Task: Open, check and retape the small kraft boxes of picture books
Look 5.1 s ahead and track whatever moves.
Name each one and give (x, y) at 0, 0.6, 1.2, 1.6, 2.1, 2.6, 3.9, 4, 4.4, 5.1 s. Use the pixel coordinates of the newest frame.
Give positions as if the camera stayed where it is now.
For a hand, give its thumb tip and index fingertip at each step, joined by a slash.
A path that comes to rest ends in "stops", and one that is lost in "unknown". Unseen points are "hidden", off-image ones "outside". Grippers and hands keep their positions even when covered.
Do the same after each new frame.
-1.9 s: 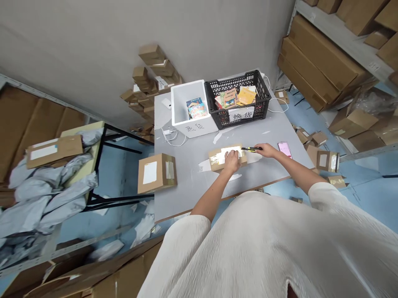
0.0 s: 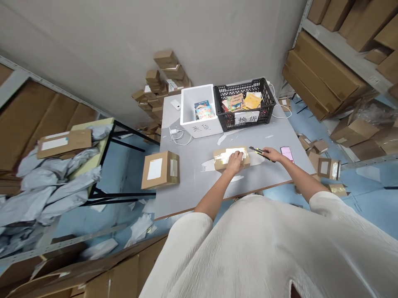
black and yellow utility knife: (262, 154) (254, 155) (251, 154) (262, 146) (266, 151) (268, 152) hidden hidden (247, 163) (247, 163)
left hand: (242, 165)/(244, 154) (236, 157)/(238, 146) (237, 157)/(238, 146) (237, 157)/(237, 149) (228, 166)/(228, 159) (228, 166)/(227, 160) (227, 164)/(213, 152) (227, 164)/(214, 153) (226, 165)/(223, 156) (226, 173)/(229, 167)
right hand: (259, 154)/(261, 155) (257, 158)/(255, 155) (257, 158)/(255, 153) (266, 152)/(266, 148) (264, 160)/(266, 159) (264, 163)/(268, 160) (250, 153)/(250, 148) (249, 150)/(250, 144) (243, 147)/(243, 145) (244, 154)/(242, 145)

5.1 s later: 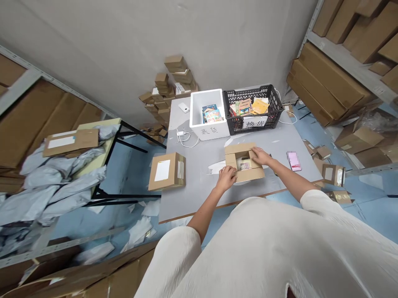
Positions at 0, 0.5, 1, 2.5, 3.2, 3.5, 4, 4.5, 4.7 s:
small pink and yellow picture book: (244, 166) (244, 166) (244, 166) hidden hidden (243, 161) (268, 128) (273, 149) (272, 152)
translucent plastic sleeve: (243, 165) (243, 165) (243, 165) hidden hidden (240, 163) (270, 129) (271, 152) (270, 154)
left hand: (235, 176)/(238, 170) (233, 177)/(232, 166) (233, 175)/(231, 156) stops
right hand: (252, 158)/(250, 149) (248, 162)/(249, 149) (252, 160)/(250, 148) (237, 169)/(233, 169) (238, 169)/(235, 170) (245, 162)/(244, 162) (278, 131)/(278, 130) (273, 150)/(274, 150) (272, 150)/(273, 154)

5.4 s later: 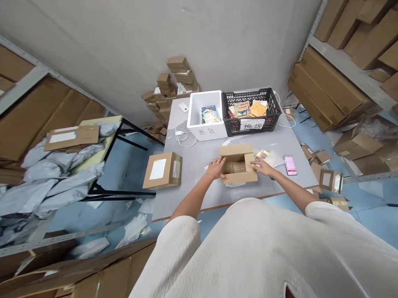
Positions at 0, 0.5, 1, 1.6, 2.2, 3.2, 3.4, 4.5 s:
small kraft box: (238, 165) (236, 160) (214, 148) (204, 147) stops
translucent plastic sleeve: (271, 158) (271, 158) (271, 158) (271, 158) (270, 160) (268, 159) (268, 159) (254, 159)
left hand: (226, 178)/(226, 159) (225, 173)/(227, 175) (200, 164)/(205, 161) (206, 165)/(211, 158) (242, 166)/(246, 160) (265, 169)/(266, 163) (264, 170)/(265, 164) (261, 170)/(259, 167)
right hand: (252, 167)/(251, 163) (252, 170)/(250, 160) (229, 157)/(228, 147) (227, 156)/(226, 150) (260, 162)/(258, 157) (273, 171)/(272, 165) (274, 172)/(273, 167) (269, 163)/(267, 160)

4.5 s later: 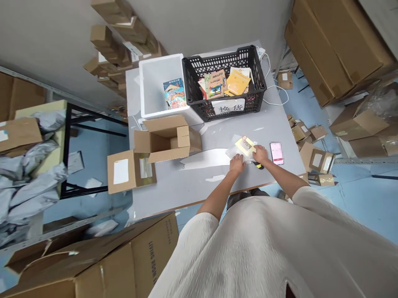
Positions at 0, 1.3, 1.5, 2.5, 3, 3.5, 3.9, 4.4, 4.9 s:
translucent plastic sleeve: (237, 149) (233, 152) (230, 154) (176, 142) (169, 138) (172, 141) stops
left hand: (245, 162)/(243, 157) (224, 159)/(229, 154) (221, 157)/(227, 153) (169, 147)/(173, 143) (170, 150)/(171, 144) (171, 148)/(175, 142) (194, 147)/(200, 142) (234, 160)/(237, 155) (247, 163)/(249, 156)
right hand: (254, 152)/(253, 148) (259, 150)/(257, 147) (239, 148)/(238, 145) (178, 148)/(177, 139) (175, 144)/(175, 143) (179, 143)/(177, 141) (211, 142)/(208, 140) (254, 152)/(253, 148) (257, 154)/(256, 149)

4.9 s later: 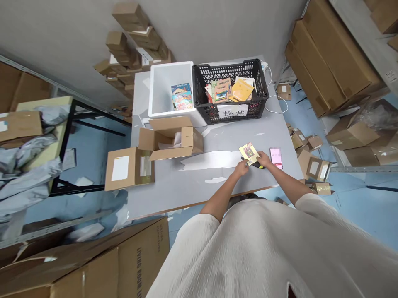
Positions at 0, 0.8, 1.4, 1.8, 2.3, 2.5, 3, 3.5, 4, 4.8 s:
small pink and yellow picture book: (249, 153) (231, 160) (231, 161) (228, 163) (226, 158) (224, 165) (221, 164) (224, 165) (225, 161) (217, 166)
right hand: (257, 159)/(256, 153) (239, 165)/(237, 165) (238, 168)/(237, 164) (236, 169)/(236, 167) (232, 165)/(232, 165) (232, 165)/(230, 164) (231, 171)/(230, 166) (233, 170)/(232, 169) (230, 167)/(230, 166) (225, 174)/(225, 171)

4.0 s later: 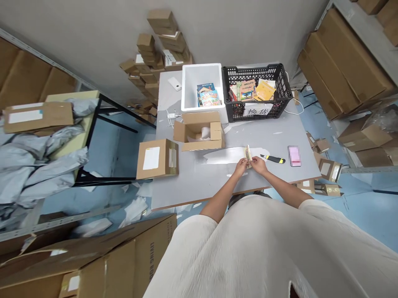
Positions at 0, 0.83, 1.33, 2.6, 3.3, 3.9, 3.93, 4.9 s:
small kraft box: (200, 132) (200, 132) (200, 132) (200, 132) (200, 132) (203, 133) (204, 133) (217, 132)
small pink and yellow picture book: (248, 155) (238, 160) (243, 157) (249, 103) (246, 91) stops
translucent plastic sleeve: (205, 132) (205, 132) (205, 132) (205, 132) (205, 132) (205, 132) (205, 132) (217, 129)
left hand: (248, 159)/(248, 160) (237, 169)/(235, 166) (239, 167)/(239, 163) (246, 114)/(244, 111) (231, 128)/(233, 124) (182, 146)/(175, 138) (183, 147)/(176, 138) (201, 144)/(200, 140)
right hand: (251, 162)/(250, 160) (245, 169)/(244, 166) (249, 166)/(248, 163) unknown

